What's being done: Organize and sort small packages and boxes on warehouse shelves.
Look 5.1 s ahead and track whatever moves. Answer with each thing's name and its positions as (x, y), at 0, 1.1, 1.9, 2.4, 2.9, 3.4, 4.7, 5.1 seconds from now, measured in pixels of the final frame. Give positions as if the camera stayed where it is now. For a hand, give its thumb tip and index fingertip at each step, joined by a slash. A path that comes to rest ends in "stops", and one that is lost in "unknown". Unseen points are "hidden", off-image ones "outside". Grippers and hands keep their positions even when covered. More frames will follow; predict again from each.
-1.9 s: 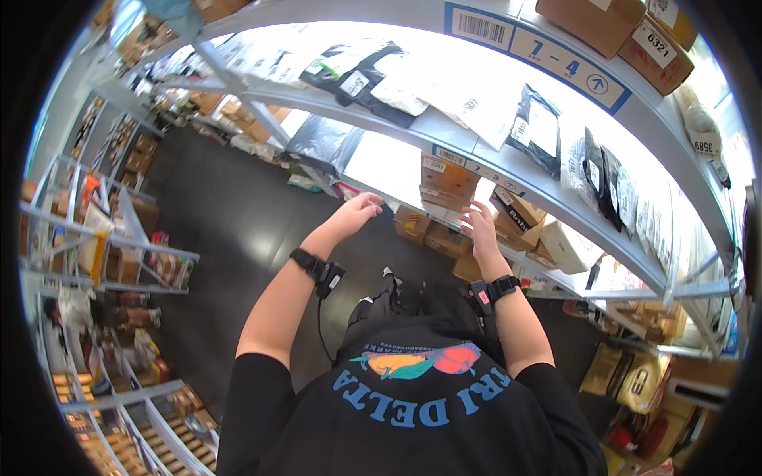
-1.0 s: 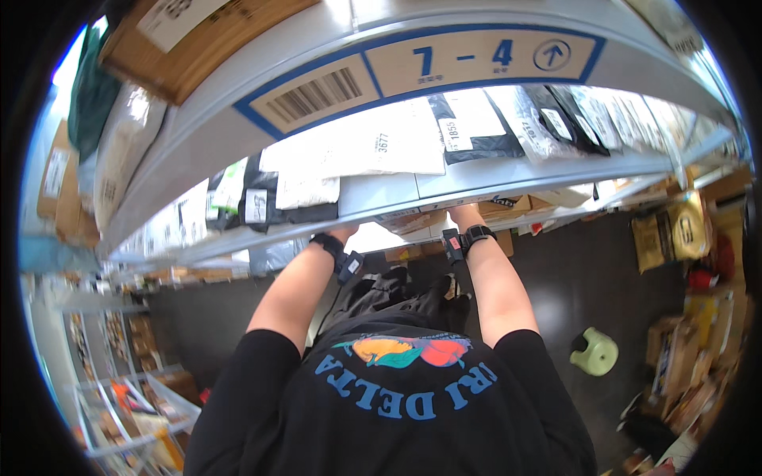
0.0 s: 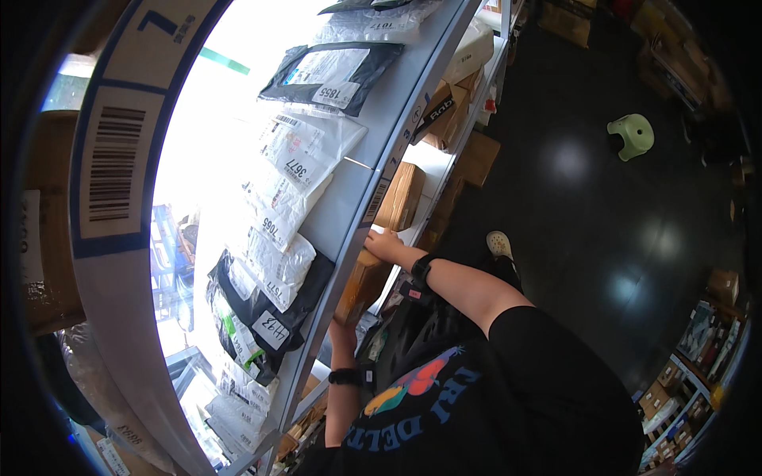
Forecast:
plain brown cardboard box: (400, 196) (400, 196) (375, 232) (376, 231) (387, 218) stops
cardboard box with black lettered tape: (436, 114) (436, 114) (436, 114) (436, 114) (436, 114) (438, 103) (407, 175) (424, 168)
left hand: (359, 309)/(335, 294) (340, 308)/(338, 299) (341, 319)/(331, 312) (347, 323)/(336, 312) (395, 237)/(386, 223) (383, 150)/(383, 154) (394, 215)/(388, 215) (407, 214)/(406, 212)
right hand: (358, 240)/(362, 230) (350, 264)/(352, 256) (376, 219)/(376, 194) (372, 219)/(366, 202) (438, 169)/(443, 161) (431, 82)/(426, 93) (421, 153)/(415, 157) (430, 185)/(439, 174)

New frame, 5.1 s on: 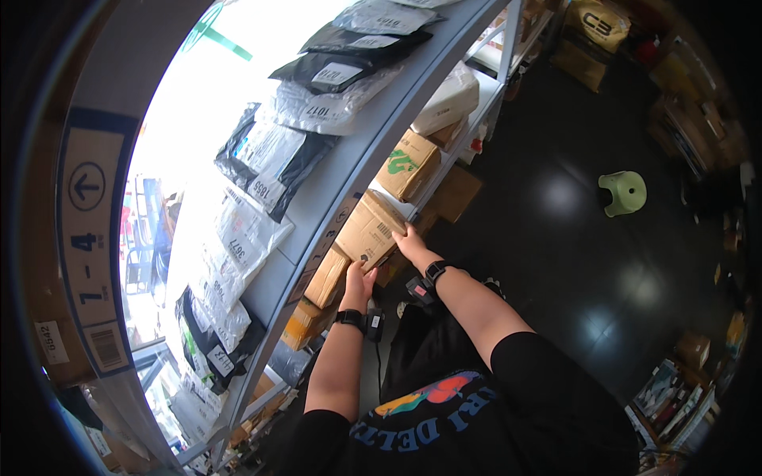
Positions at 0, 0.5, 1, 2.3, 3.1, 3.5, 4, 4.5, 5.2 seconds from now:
white foam box: (446, 100) (446, 100) (446, 100) (396, 131) (405, 141) (382, 148) (394, 145) (391, 152) (388, 157)
small cardboard box labeled 5610: hidden hidden hidden (436, 56) (441, 71) (422, 65) (442, 66) (444, 78) (472, 76)
left hand: (356, 267)/(357, 263) (355, 270)/(354, 261) (381, 202)/(370, 193) (326, 175)/(331, 175) (379, 200)/(354, 165) (368, 216)/(336, 175) (383, 204)/(353, 165) (382, 209)/(351, 168) (380, 199)/(354, 168)
right hand: (381, 241)/(394, 228) (386, 227)/(390, 219) (442, 143)/(449, 142) (384, 110)/(382, 114) (391, 80)/(391, 72) (387, 89)/(383, 86) (424, 91)/(421, 86) (406, 88)/(416, 66) (475, 70)/(462, 91)

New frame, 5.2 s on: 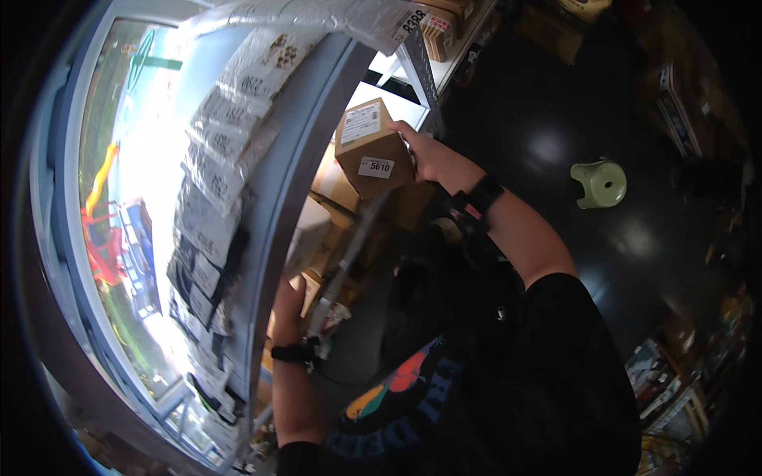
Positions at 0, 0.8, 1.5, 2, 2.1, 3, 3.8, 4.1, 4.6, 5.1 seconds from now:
small cardboard box labeled 5610: (374, 149) (479, 198) (413, 198) (417, 175) (427, 175) (547, 172) (417, 9) hidden hidden hidden
left hand: (303, 277)/(276, 252) (364, 355)/(359, 343) (467, 392)/(468, 388) (466, 362)/(464, 355) (461, 359)/(459, 352) (470, 354)/(469, 346) (524, 355)/(523, 351) (551, 326)/(548, 319) (419, 320)/(404, 316) (290, 261)/(287, 261)
right hand: (389, 123)/(383, 138) (497, 170)/(485, 193) (410, 159)/(413, 181) (401, 127)/(414, 159) (408, 126)/(419, 157) (557, 160)/(550, 156) (403, 11)/outside (408, 20)/(409, 9) (437, 31)/(426, 16) (343, 178)/(347, 173)

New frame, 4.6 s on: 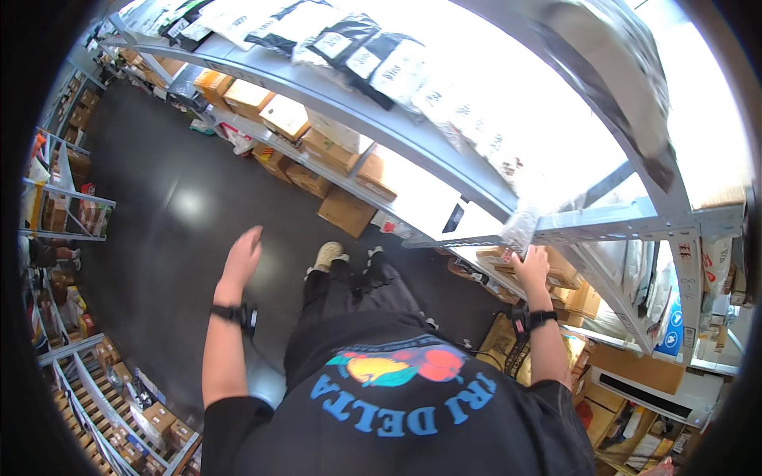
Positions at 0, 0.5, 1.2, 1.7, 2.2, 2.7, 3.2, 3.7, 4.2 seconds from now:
white foam box: (335, 130) (335, 130) (389, 185) (425, 224) (420, 223) (418, 209) (425, 189) (425, 189) hidden
left hand: (257, 244)/(258, 229) (307, 107)/(306, 102) (381, 144)/(385, 139) (411, 217)/(412, 205) (402, 226)/(410, 208) (397, 208)/(401, 215) (397, 190)/(406, 198) (453, 280)/(451, 278) (529, 307)/(534, 299)
right hand: (510, 258)/(523, 250) (393, 174)/(394, 174) (446, 181)/(446, 180) (463, 237)/(468, 234) (451, 240)/(462, 234) (431, 215)/(435, 211) (467, 334)/(476, 327) (509, 379)/(506, 375) (541, 347)/(543, 347)

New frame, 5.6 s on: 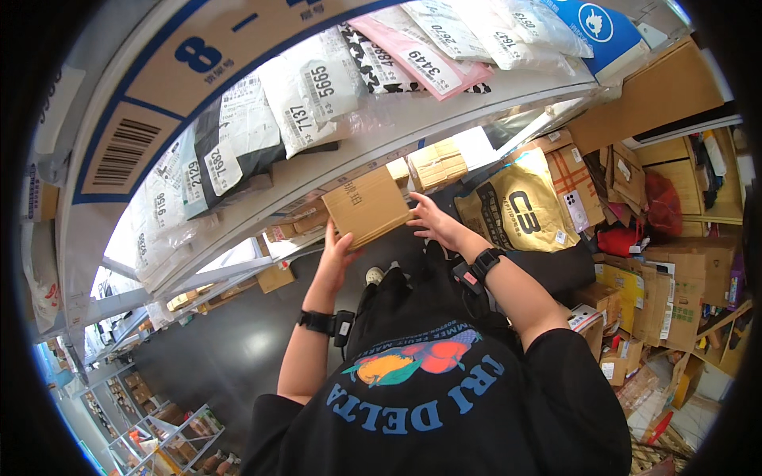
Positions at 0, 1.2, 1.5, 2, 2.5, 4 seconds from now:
flat cardboard box with printed characters: (367, 207) (374, 254) (387, 252) (321, 303) (257, 290) hidden
small taped cardboard box: (436, 165) (484, 138) (486, 145) (484, 139) stops
left hand: (350, 234)/(337, 215) (360, 290)/(354, 274) (375, 288)/(363, 272) (321, 337)/(314, 321) (261, 325)/(258, 309) (218, 235)/(214, 228)
right hand: (420, 204)/(415, 196) (466, 131)/(486, 119) (471, 143)/(486, 124) (308, 207)/(314, 185) (266, 187)/(277, 163) (289, 192)/(300, 170)

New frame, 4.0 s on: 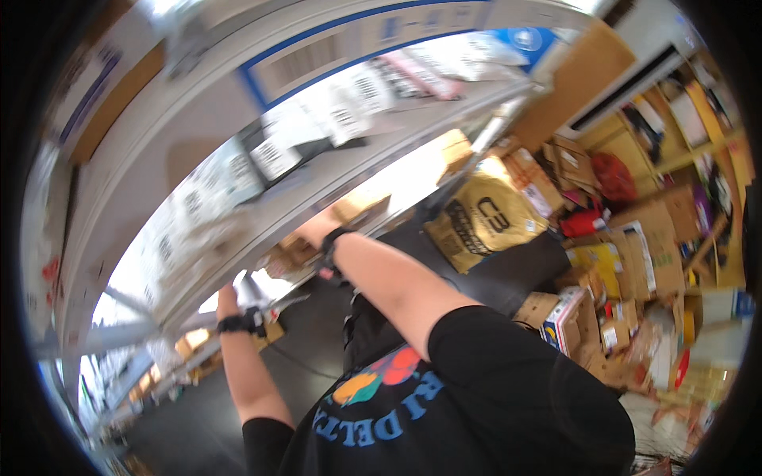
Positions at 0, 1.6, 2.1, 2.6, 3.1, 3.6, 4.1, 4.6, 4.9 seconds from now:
flat cardboard box with printed characters: hidden hidden hidden hidden hidden hidden hidden (353, 184) (373, 177)
brown cardboard box with white label: (300, 243) (362, 206) (439, 163) (430, 162) (420, 167) (406, 172) (402, 173) hidden hidden
left hand: (214, 277)/(208, 272) (234, 260)/(228, 254) (232, 248)/(227, 243) (231, 257)/(224, 254) (233, 251)/(226, 248) (234, 243)/(228, 240) (234, 229)/(228, 225) (316, 238)/(296, 228) (276, 262)/(269, 252)
right hand: (284, 225)/(290, 205) (371, 163)/(373, 161) (451, 112)/(456, 112) (425, 101)/(433, 95) (413, 124)/(416, 121) (401, 152)/(399, 151) (313, 188)/(308, 179) (362, 158)/(350, 167) (386, 149)/(379, 159)

